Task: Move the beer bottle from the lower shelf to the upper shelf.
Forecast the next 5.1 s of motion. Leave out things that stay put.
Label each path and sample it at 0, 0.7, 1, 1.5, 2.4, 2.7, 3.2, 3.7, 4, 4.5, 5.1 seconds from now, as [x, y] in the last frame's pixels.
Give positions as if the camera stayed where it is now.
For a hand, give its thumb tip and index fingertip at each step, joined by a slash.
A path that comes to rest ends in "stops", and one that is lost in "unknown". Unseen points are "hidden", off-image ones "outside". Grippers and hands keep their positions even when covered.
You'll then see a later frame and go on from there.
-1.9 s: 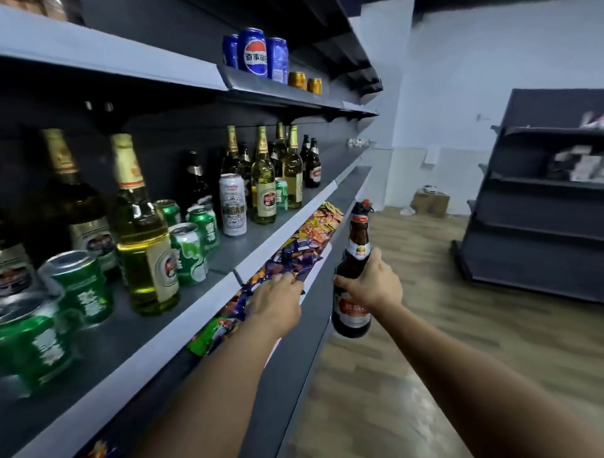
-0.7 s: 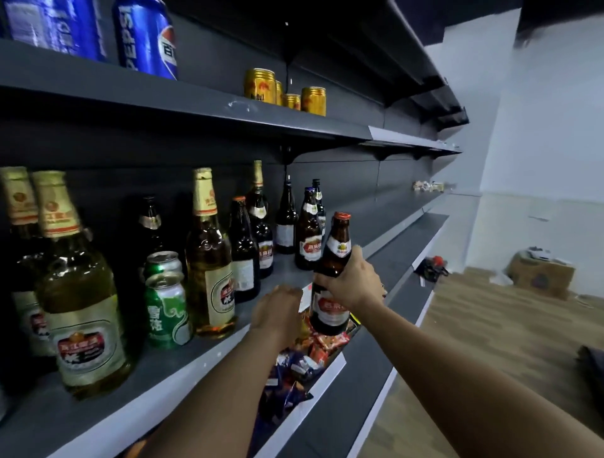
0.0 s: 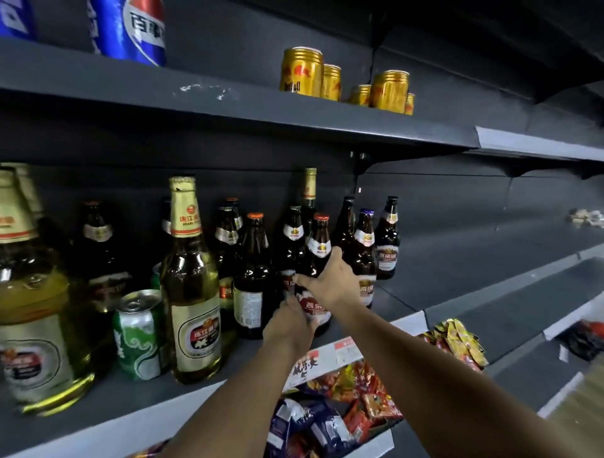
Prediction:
left hand: [317, 315]/[287, 288] [290, 338]/[274, 321] [205, 398]/[183, 377] unknown
right hand: [294, 275]/[324, 258] [314, 305]/[338, 275] [283, 336]/[294, 305] outside unknown

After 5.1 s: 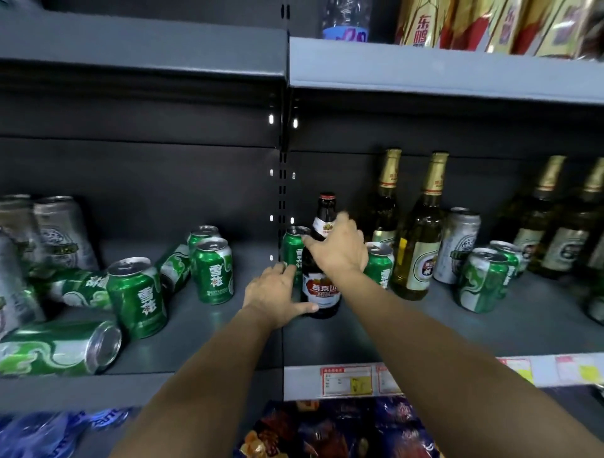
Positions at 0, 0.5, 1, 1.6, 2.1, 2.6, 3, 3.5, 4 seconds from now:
brown beer bottle with red cap: [323, 260] [361, 263] outside hidden outside outside outside outside outside
left hand: [319, 302]/[295, 263] [346, 322]/[328, 266] outside unknown
right hand: [303, 234]/[334, 222] [333, 259]/[373, 246] outside unknown

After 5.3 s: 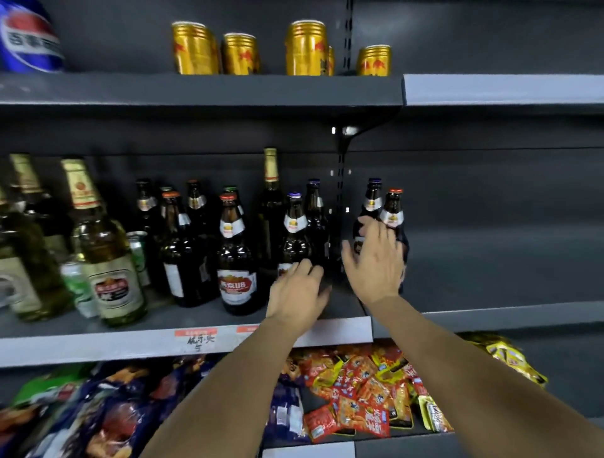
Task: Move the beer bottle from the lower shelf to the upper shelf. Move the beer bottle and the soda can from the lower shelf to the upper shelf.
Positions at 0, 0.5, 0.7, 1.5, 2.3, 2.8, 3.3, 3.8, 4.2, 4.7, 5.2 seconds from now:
brown beer bottle with red cap: [236, 257] [236, 257] [238, 247] [289, 245] [284, 251] [283, 249] [283, 249] [285, 250] [285, 246] [285, 246] hidden
brown beer bottle with blue cap: [294, 246] [294, 246] [302, 250] [319, 236] [326, 241] [326, 241] [326, 241] [326, 241] [326, 241] [326, 241] hidden
brown beer bottle with green cap: [234, 217] [234, 217] [234, 217] [234, 217] [231, 232] [230, 228] [230, 228] [230, 228] [230, 228] [230, 228] hidden
tall clear beer bottle with gold foil neck: [272, 212] [272, 212] [272, 212] [272, 212] [272, 212] [272, 212] [268, 215] [245, 232] [214, 240] [75, 289] outside
left hand: [332, 280]/[321, 272] [256, 264]/[209, 236] [259, 263]/[217, 242] [305, 264]/[272, 233] [246, 235]/[217, 209] [258, 207]/[245, 187] [286, 210]/[262, 197] [264, 225]/[232, 210] [234, 223]/[202, 214] [88, 278]/[20, 249] outside
right hand: [348, 238]/[359, 223] [273, 264]/[315, 234] [283, 262]/[321, 237] [308, 219]/[327, 198] [272, 226]/[289, 223] [271, 225]/[288, 219] [271, 227]/[287, 220] [273, 225]/[292, 219] [225, 211]/[241, 195] [17, 249]/[52, 242] outside

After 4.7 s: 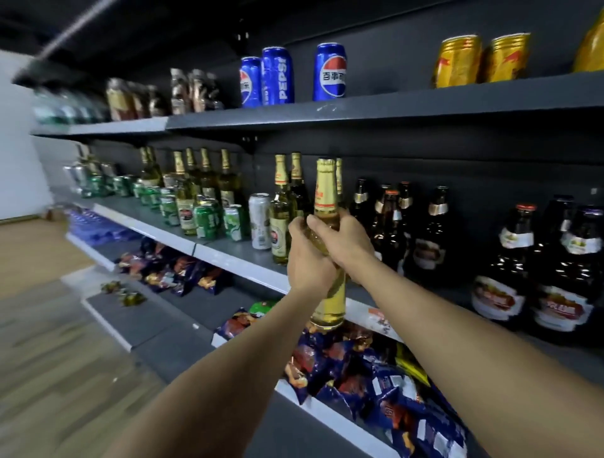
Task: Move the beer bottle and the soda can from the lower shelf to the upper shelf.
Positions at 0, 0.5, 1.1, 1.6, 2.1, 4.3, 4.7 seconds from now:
tall clear beer bottle with gold foil neck: [327, 250] [154, 258] [82, 251] [89, 205] [90, 184] [109, 172] [109, 172]
left hand: [338, 245]/[307, 215] [177, 281]/[153, 266] [95, 263]/[83, 259] [97, 214]/[87, 212] [94, 193]/[88, 191] unknown
right hand: [309, 215]/[320, 215] [123, 239]/[165, 230] [57, 249]/[93, 235] [71, 202]/[96, 194] [75, 181]/[98, 174] [118, 187]/[127, 185] [120, 191]/[128, 190]

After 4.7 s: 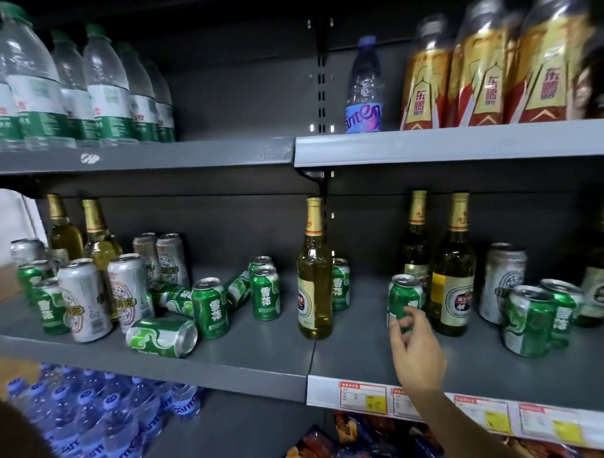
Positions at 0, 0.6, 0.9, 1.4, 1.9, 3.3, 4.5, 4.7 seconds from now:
tall clear beer bottle with gold foil neck: [314, 272] [314, 272] [314, 272] [314, 272] [314, 272] [579, 296] outside outside
tall clear beer bottle with gold foil neck: [453, 269] [453, 269] [453, 269] [452, 268] [453, 268] outside outside outside
green beer can: [405, 300] [405, 300] [405, 300] [391, 302] [368, 295] stops
right hand: [397, 321]/[406, 310] [447, 260]/[474, 249] [428, 263]/[473, 258] [433, 269]/[475, 257] [433, 269]/[470, 259] outside outside outside

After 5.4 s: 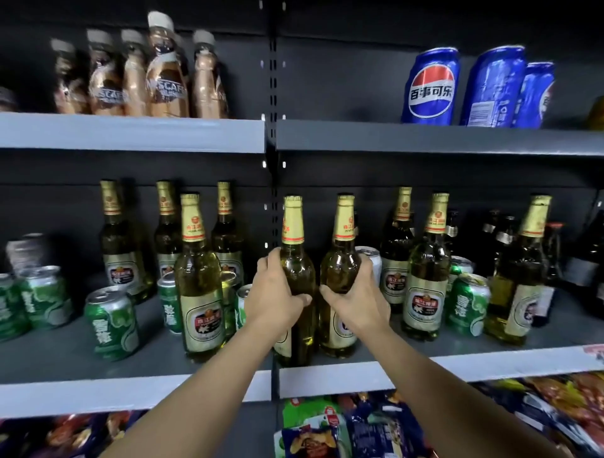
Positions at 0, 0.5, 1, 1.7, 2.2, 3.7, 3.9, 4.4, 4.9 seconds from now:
tall white beer can: [369, 269] [369, 269] [365, 291] [405, 321] [213, 441] outside outside outside outside
left hand: [312, 292]/[279, 242] [306, 292]/[272, 239] [305, 289]/[272, 241] [290, 292]/[260, 267] [107, 446]/[80, 426] outside outside outside outside
right hand: [320, 284]/[357, 255] [326, 272]/[354, 251] [357, 270]/[368, 236] [393, 291]/[422, 266] [185, 407]/[221, 346] outside outside outside outside

